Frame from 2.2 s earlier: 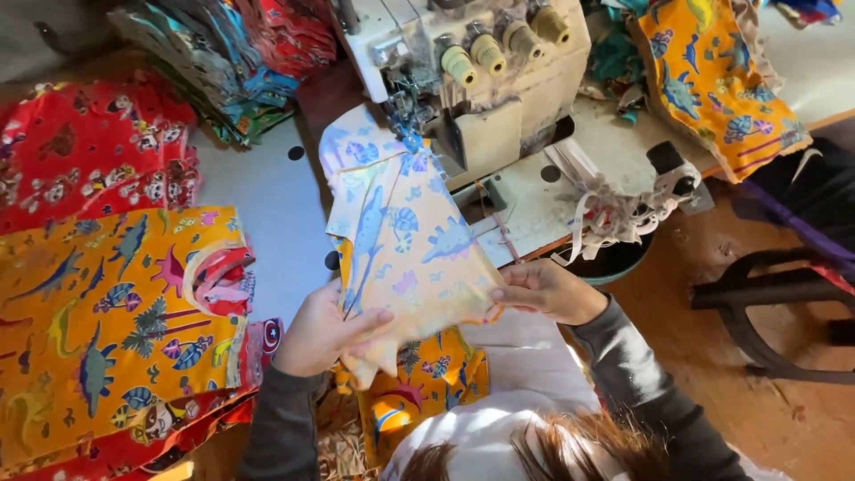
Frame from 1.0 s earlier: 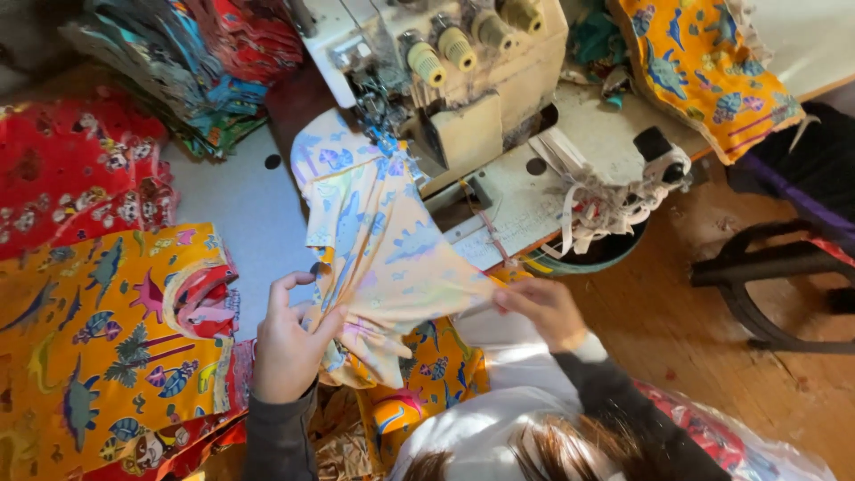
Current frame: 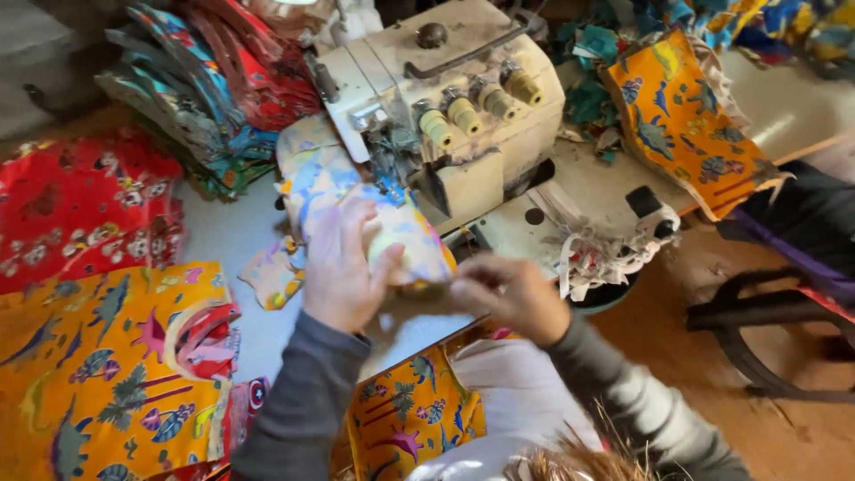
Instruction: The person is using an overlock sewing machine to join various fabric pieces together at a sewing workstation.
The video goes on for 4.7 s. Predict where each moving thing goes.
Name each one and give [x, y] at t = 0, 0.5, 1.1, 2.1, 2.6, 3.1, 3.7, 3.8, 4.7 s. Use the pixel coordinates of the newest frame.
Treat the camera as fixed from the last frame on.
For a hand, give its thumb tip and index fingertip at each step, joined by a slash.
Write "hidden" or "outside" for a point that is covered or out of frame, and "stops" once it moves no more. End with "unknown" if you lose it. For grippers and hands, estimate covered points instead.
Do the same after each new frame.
inside-out orange dinosaur-print shirt: [354, 214] [331, 201] [319, 200] [321, 208] [316, 200] [299, 230] [510, 396] [542, 463] outside
white label ribbon: [564, 270] [560, 274] [438, 199] [439, 207] [509, 248] stops
left hand: [398, 248]/[373, 215] [409, 255]/[390, 243] [389, 250]/[386, 257] [417, 275]/[408, 259] [392, 234]/[394, 218] [358, 253]/[349, 245] [452, 427]/[447, 397] outside/[438, 471] outside
right hand: [461, 282]/[460, 275] [562, 259]/[549, 255] [463, 192]/[451, 178] [458, 217]/[429, 174] [418, 235]/[424, 244] [415, 231]/[410, 254] [627, 379]/[624, 375] [677, 442]/[677, 441] [515, 467]/[500, 450]

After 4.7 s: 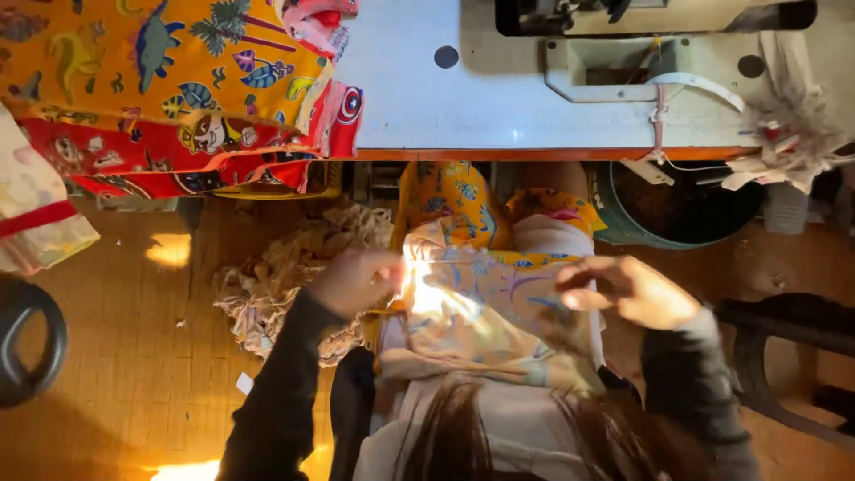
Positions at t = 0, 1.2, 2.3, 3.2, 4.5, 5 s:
inside-out orange dinosaur-print shirt: [481, 314] [478, 301] [487, 299] [572, 87] [538, 71] [562, 78]
left hand: [410, 283]/[402, 287] [443, 245]/[442, 246] [433, 215]/[435, 210] outside [503, 65]/[514, 57] [592, 144]/[577, 118]
right hand: [570, 304]/[555, 287] [470, 204]/[478, 208] [487, 255]/[494, 254] [634, 45]/[626, 58] [635, 110]/[630, 125] [599, 154]/[604, 117]

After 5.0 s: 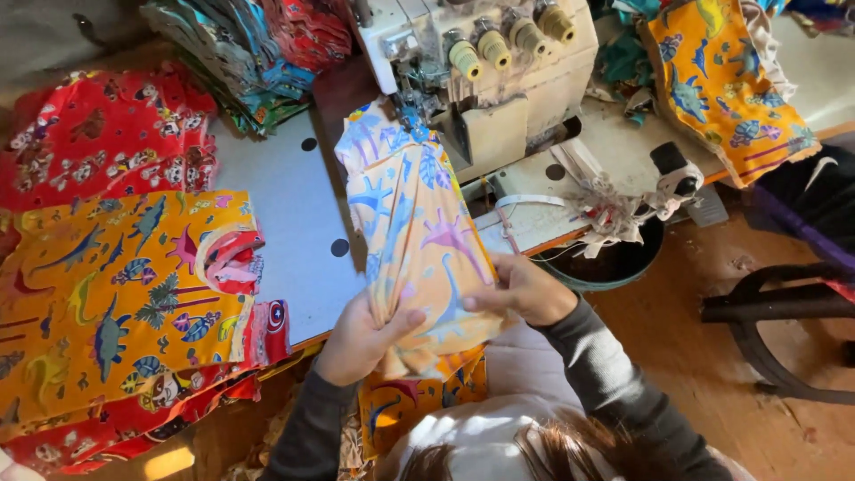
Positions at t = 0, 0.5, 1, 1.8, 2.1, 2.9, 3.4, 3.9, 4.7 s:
inside-out orange dinosaur-print shirt: [414, 247] [407, 244] [398, 220] [328, 113] [352, 201] [427, 381] stops
orange printed collar strip: [507, 293] [507, 293] [507, 293] [507, 293] [507, 293] [507, 293] [525, 299] [514, 306] [480, 296]
left hand: [433, 308]/[423, 285] [410, 316]/[391, 291] [358, 256]/[332, 223] [380, 135]/[374, 134] [394, 210]/[389, 198] [454, 323]/[463, 319] [425, 308]/[420, 304] [445, 311]/[447, 306] [462, 268]/[485, 286]
right hand: [449, 304]/[448, 271] [487, 312]/[494, 313] [478, 296]/[485, 314] [428, 162]/[430, 192] [428, 163]/[414, 187] [560, 294]/[562, 305] [595, 295]/[593, 294] [589, 287]/[591, 280] [491, 299]/[496, 236]

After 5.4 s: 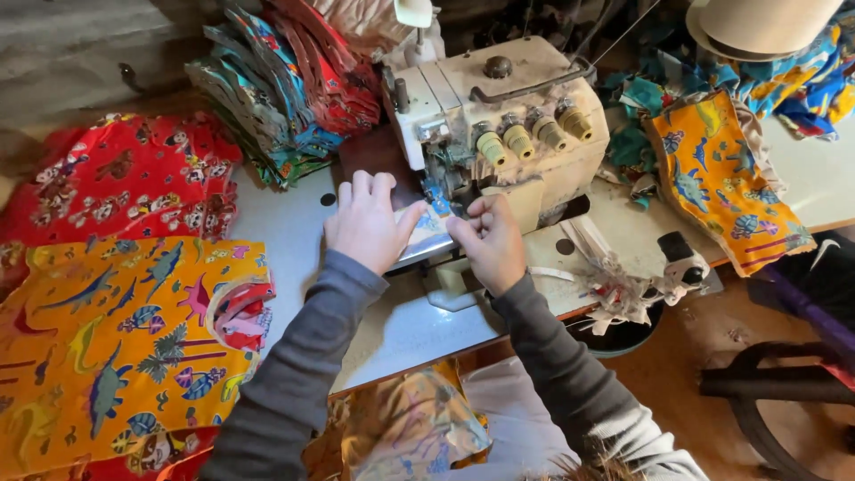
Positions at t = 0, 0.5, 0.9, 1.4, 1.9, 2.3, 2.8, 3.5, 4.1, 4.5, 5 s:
inside-out orange dinosaur-print shirt: [414, 428] [414, 428] [414, 428] [384, 456] [412, 422] outside [362, 331] [418, 278] [379, 286] stops
orange printed collar strip: [425, 227] [395, 245] [440, 322] [382, 398] hidden hidden hidden [490, 318] [486, 319] [501, 321] [472, 321]
left hand: [424, 207]/[388, 188] [388, 266]/[383, 263] [308, 467]/[309, 465] outside [372, 458]/[364, 457] outside [314, 249]/[333, 234] [412, 222]/[410, 219] [486, 305]/[492, 301] [480, 315]/[483, 305] [422, 292]/[450, 287]
right hand: [453, 219]/[472, 210] [451, 231]/[449, 264] [489, 300]/[485, 308] [391, 393]/[390, 376] [376, 480]/[371, 478] outside [447, 364]/[447, 363] [499, 304]/[492, 277] [512, 299]/[498, 299] [505, 280]/[508, 282] [529, 267]/[518, 273]

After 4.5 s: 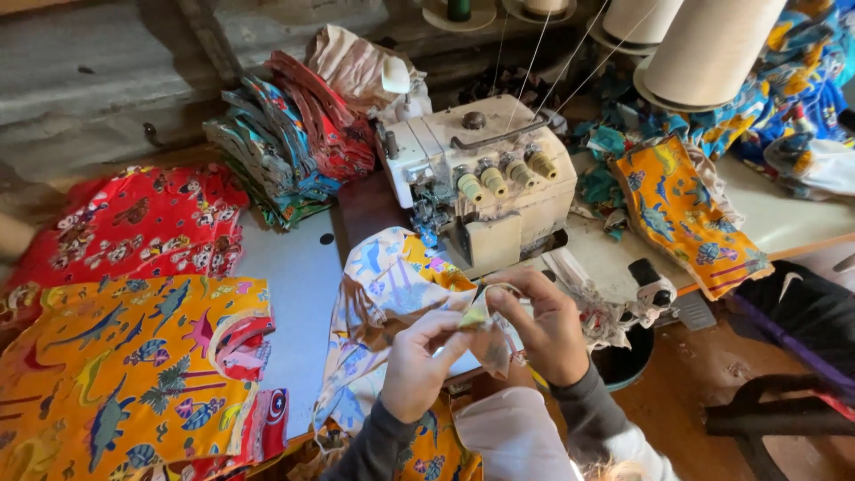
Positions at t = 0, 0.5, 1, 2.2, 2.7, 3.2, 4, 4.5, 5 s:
inside-out orange dinosaur-print shirt: [381, 301] [381, 301] [381, 301] [374, 316] [388, 293] [390, 281] [359, 305] [373, 301] [370, 311]
orange printed collar strip: [488, 327] [467, 327] [499, 429] [430, 317] [425, 272] [420, 257] [412, 284] [415, 258] [422, 266]
left hand: [472, 333]/[475, 325] [418, 312]/[444, 309] [415, 384]/[423, 394] [417, 282]/[413, 282] [419, 246]/[406, 225] [406, 225]/[394, 215] [387, 274]/[388, 266] [410, 275]/[411, 257] [418, 266]/[414, 239]
right hand: [494, 299]/[497, 301] [515, 287]/[506, 293] [606, 451]/[578, 413] [458, 319]/[460, 321] [456, 289]/[437, 257] [445, 270]/[432, 259] [450, 286]/[448, 282] [441, 274]/[432, 259] [433, 297]/[435, 301]

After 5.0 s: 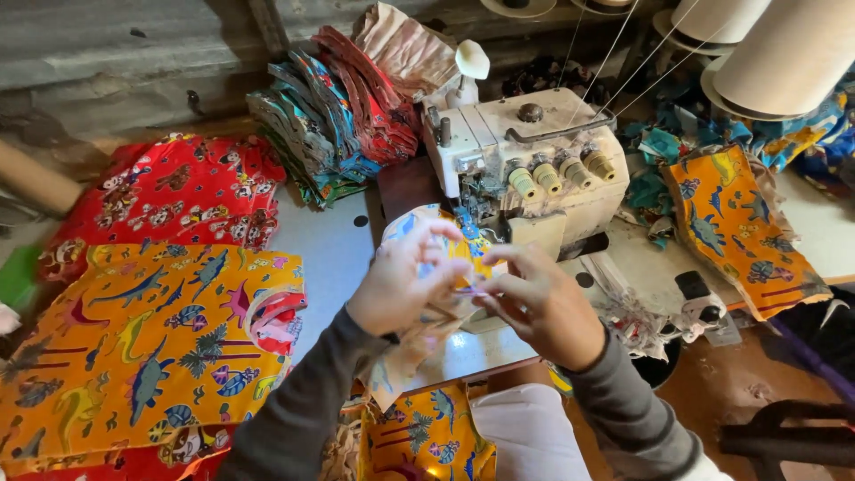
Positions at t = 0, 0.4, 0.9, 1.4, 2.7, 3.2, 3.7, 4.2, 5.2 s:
inside-out orange dinosaur-print shirt: [427, 307] [425, 314] [433, 319] [432, 309] [434, 254] [437, 291] [437, 301] [438, 306] [429, 232]
orange printed collar strip: [470, 263] [469, 260] [469, 269] [471, 280] [471, 249] [467, 258] [444, 278] [446, 264] [468, 237]
left hand: [466, 263]/[462, 234] [436, 283]/[432, 277] [443, 306]/[428, 297] [451, 328]/[434, 322] [494, 307]/[481, 294] [448, 264]/[453, 246] [391, 309]/[384, 293] [431, 297]/[412, 302] [482, 295]/[458, 288]
right hand: [480, 296]/[481, 300] [477, 273]/[471, 275] [485, 287]/[476, 285] [496, 309]/[483, 292] [481, 291]/[477, 290] [490, 283]/[478, 282] [480, 305]/[464, 302] [451, 297]/[450, 299] [488, 274]/[474, 257]

